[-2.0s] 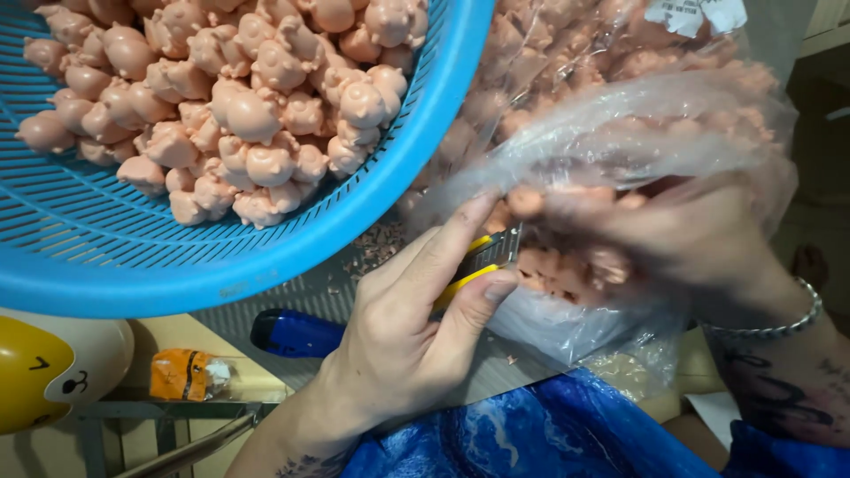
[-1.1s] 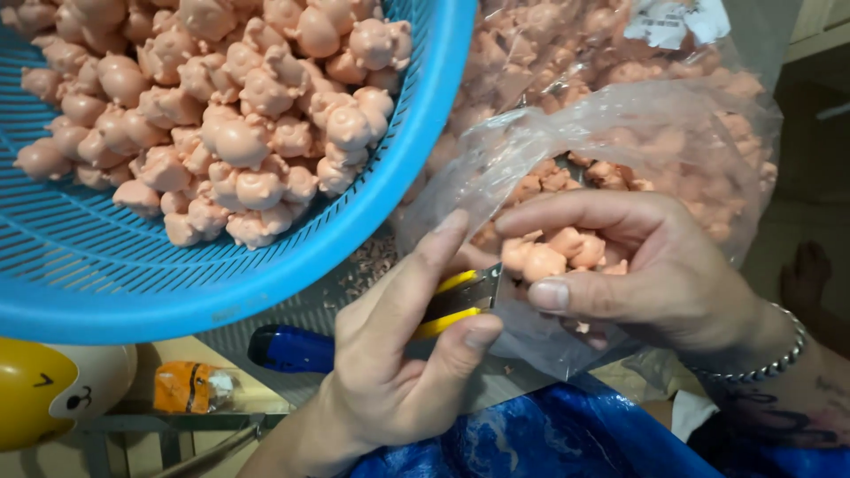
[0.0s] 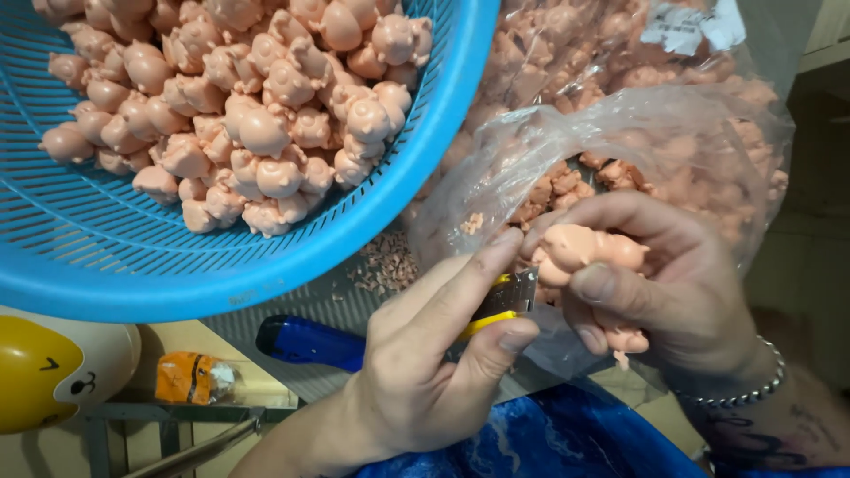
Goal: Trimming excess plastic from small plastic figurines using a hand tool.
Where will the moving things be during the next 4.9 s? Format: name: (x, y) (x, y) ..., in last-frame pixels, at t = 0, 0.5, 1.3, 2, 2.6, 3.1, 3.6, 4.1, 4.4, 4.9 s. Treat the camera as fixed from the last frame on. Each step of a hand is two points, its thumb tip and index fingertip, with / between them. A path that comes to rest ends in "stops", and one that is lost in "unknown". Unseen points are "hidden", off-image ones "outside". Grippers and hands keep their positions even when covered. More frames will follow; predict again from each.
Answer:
yellow utility knife: (499, 303) (513, 295) (522, 304) (511, 304) (511, 301) (507, 308) (507, 310) (463, 320) stops
pink plastic figurine: (588, 248) (576, 249) (571, 268) (549, 242) (550, 257) (551, 267) (551, 277) (494, 182) (495, 195) (497, 193)
left hand: (534, 331)/(511, 242) (539, 320)/(515, 232) (536, 332)/(531, 255) (532, 325)/(516, 235) (527, 324)/(513, 240) (525, 336)/(519, 241) (521, 337)/(519, 251) (490, 348)/(465, 238) (487, 344)/(463, 240) (491, 341)/(467, 236)
right hand: (593, 280)/(562, 230) (580, 288)/(567, 219) (567, 303)/(568, 244) (588, 248)/(541, 187) (587, 267)/(542, 212) (587, 277)/(544, 222) (579, 292)/(544, 235) (540, 177)/(482, 121) (535, 194)/(485, 141) (541, 189)/(493, 140)

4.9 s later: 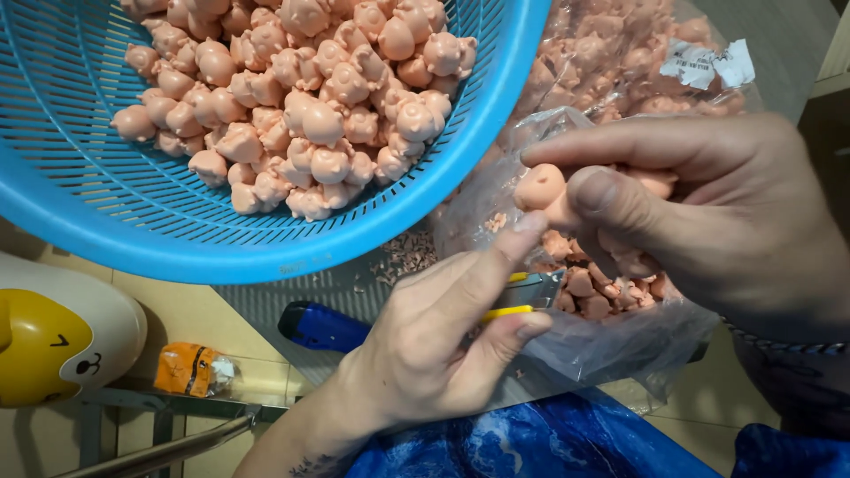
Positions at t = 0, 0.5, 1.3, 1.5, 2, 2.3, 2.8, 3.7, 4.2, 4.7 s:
yellow utility knife: (521, 293) (518, 302) (517, 296) (505, 294) (508, 294) (529, 289) (537, 293) stops
pink plastic figurine: (549, 195) (428, 69) hidden hidden hidden hidden hidden hidden hidden hidden
pink plastic figurine: hidden hidden (605, 234) (624, 233) (583, 242) (577, 255) (574, 263) (576, 249) (577, 254) (574, 259)
left hand: (541, 319)/(529, 225) (541, 332)/(534, 244) (544, 327)/(537, 241) (540, 318)/(538, 233) (545, 323)/(518, 215) (548, 311)/(541, 234) (548, 319)/(548, 258) (556, 319)/(546, 233) stops
right hand: (588, 193)/(546, 152) outside/(503, 23) (614, 271)/(551, 213) (603, 261)/(566, 211) (582, 288)/(566, 213) (576, 288)/(585, 225) (573, 294)/(587, 235) (609, 256)/(564, 208) (605, 262)/(567, 205) (601, 273)/(566, 212)

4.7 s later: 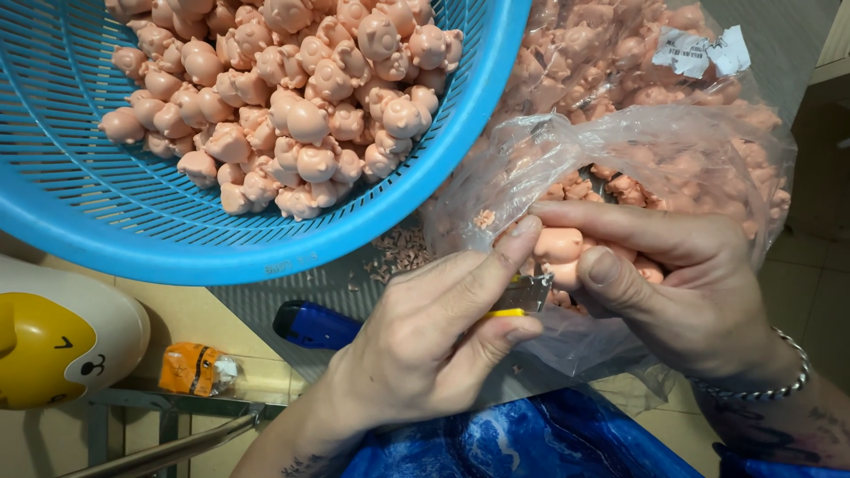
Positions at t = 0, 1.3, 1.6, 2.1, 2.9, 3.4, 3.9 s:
yellow utility knife: (518, 296) (453, 290) (460, 296) (490, 304) (504, 297) stops
pink plastic figurine: (559, 256) (343, 96) stops
pink plastic figurine: hidden (583, 148) (565, 206) (547, 235) (550, 256) (544, 274) (550, 244)
pink plastic figurine: hidden hidden (622, 232) (604, 267) hidden hidden (625, 268)
left hand: (531, 326)/(530, 230) (492, 312)/(467, 211) (499, 316)/(478, 222) (512, 333)/(510, 243) (519, 323)/(515, 248) (513, 318)/(519, 257) (518, 327)/(514, 243)
right hand: (586, 270)/(551, 208) (589, 172)/(533, 112) (579, 234)/(542, 146) (546, 284)/(516, 178) (540, 292)/(532, 220) (542, 303)/(538, 239) (576, 264)/(535, 197)

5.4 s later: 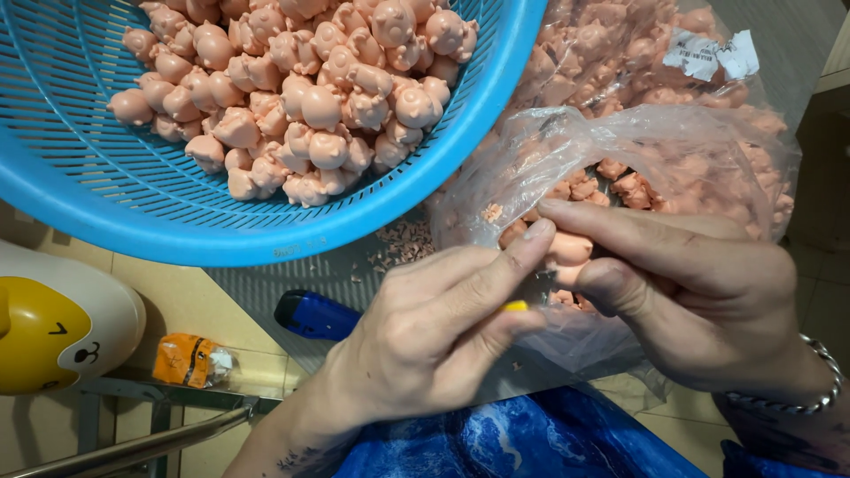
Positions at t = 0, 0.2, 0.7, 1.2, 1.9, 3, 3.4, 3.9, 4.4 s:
yellow utility knife: (526, 293) (519, 287) (484, 291) (474, 279) (514, 275) (521, 289) (518, 292) (519, 284) (476, 294)
pink plastic figurine: (568, 258) (563, 253) outside hidden hidden hidden hidden hidden hidden
pink plastic figurine: hidden hidden (614, 84) (557, 209) (560, 233) (568, 246) (567, 251) (566, 251) (549, 220)
left hand: (536, 321)/(547, 238) (531, 320)/(540, 225) (525, 319)/(496, 198) (517, 306)/(492, 201) (531, 302)/(526, 225) (538, 314)/(536, 222) (535, 322)/(534, 219) (533, 313)/(536, 223) (505, 322)/(499, 221)
right hand: (582, 290)/(564, 213) (581, 280)/(558, 208) (587, 109)/outside (605, 210)/(563, 172) (564, 281)/(576, 205) (604, 254)/(562, 203) (602, 264)/(570, 206) (587, 271)/(569, 212) (587, 233)/(551, 170)

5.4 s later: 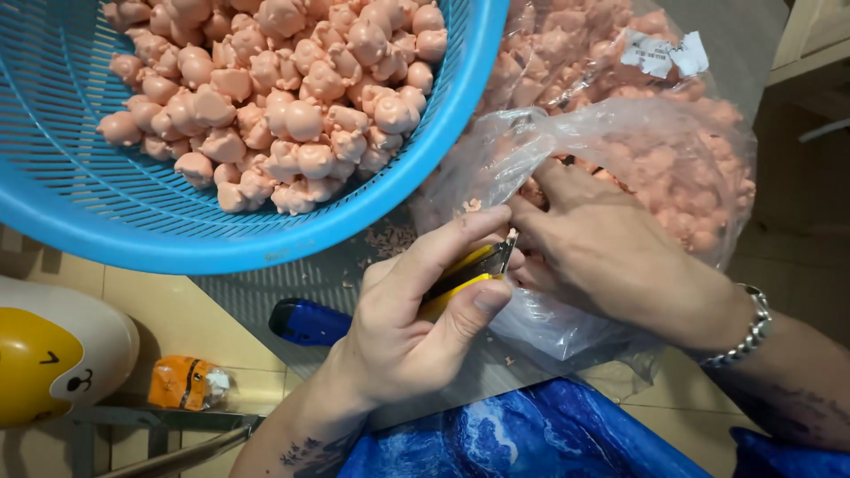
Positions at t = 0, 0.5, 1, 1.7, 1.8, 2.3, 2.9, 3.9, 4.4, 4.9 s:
yellow utility knife: (469, 272) (472, 269) (484, 265) (475, 251) (475, 252) (467, 252) (463, 270) (493, 275) (466, 264) (463, 264)
pink plastic figurine: hidden hidden hidden hidden hidden hidden (522, 235) (534, 258) (540, 186) (537, 204)
handful of pink figurines: hidden hidden hidden (592, 235) (582, 239) (583, 239) (576, 268) (564, 292) (571, 282) (566, 279)
left hand: (502, 294)/(495, 214) (507, 286)/(495, 206) (514, 283)/(507, 208) (503, 265)/(481, 188) (502, 265)/(483, 192) (499, 266)/(476, 192) (501, 287)/(472, 200) (510, 300)/(503, 238) (501, 283)/(475, 197) (497, 278)/(476, 199)
right hand: (520, 256)/(523, 206) (569, 196)/(596, 188) (485, 275)/(527, 214) (601, 178)/(532, 207) (583, 191)/(536, 176) (570, 168)/(543, 230) (538, 268)/(503, 215) (541, 295)/(536, 242) (572, 179)/(528, 241) (574, 194)/(510, 213)

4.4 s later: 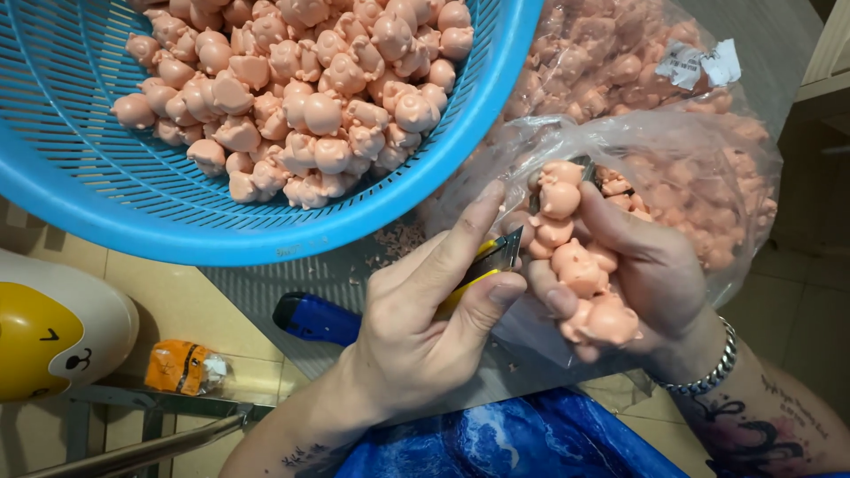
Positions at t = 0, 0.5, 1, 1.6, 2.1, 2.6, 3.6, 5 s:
yellow utility knife: (483, 266) (480, 266) (449, 293) (518, 287) (516, 290) (519, 282) (511, 283) (469, 315)
pink plastic figurine: (559, 190) (554, 207) (536, 262) (557, 243) (550, 248) (547, 245) (543, 249) (365, 113)
handful of pink figurines: (586, 289) (580, 286) (599, 326) (607, 318) (603, 322) (598, 319) (596, 319) (547, 147)
left hand: (517, 288)/(496, 198) (513, 282)/(497, 200) (522, 299)/(430, 174) (535, 310)/(527, 210) (535, 313)/(522, 218) (534, 302)/(522, 216) (524, 310)/(525, 218) (493, 344)/(483, 205)
right hand: (592, 184)/(543, 245) (593, 199)/(527, 216) (569, 272)/(529, 270) (590, 228)/(529, 257) (586, 238)/(551, 273) (581, 232)/(552, 276) (574, 242)/(515, 237) (487, 33)/(437, 70)

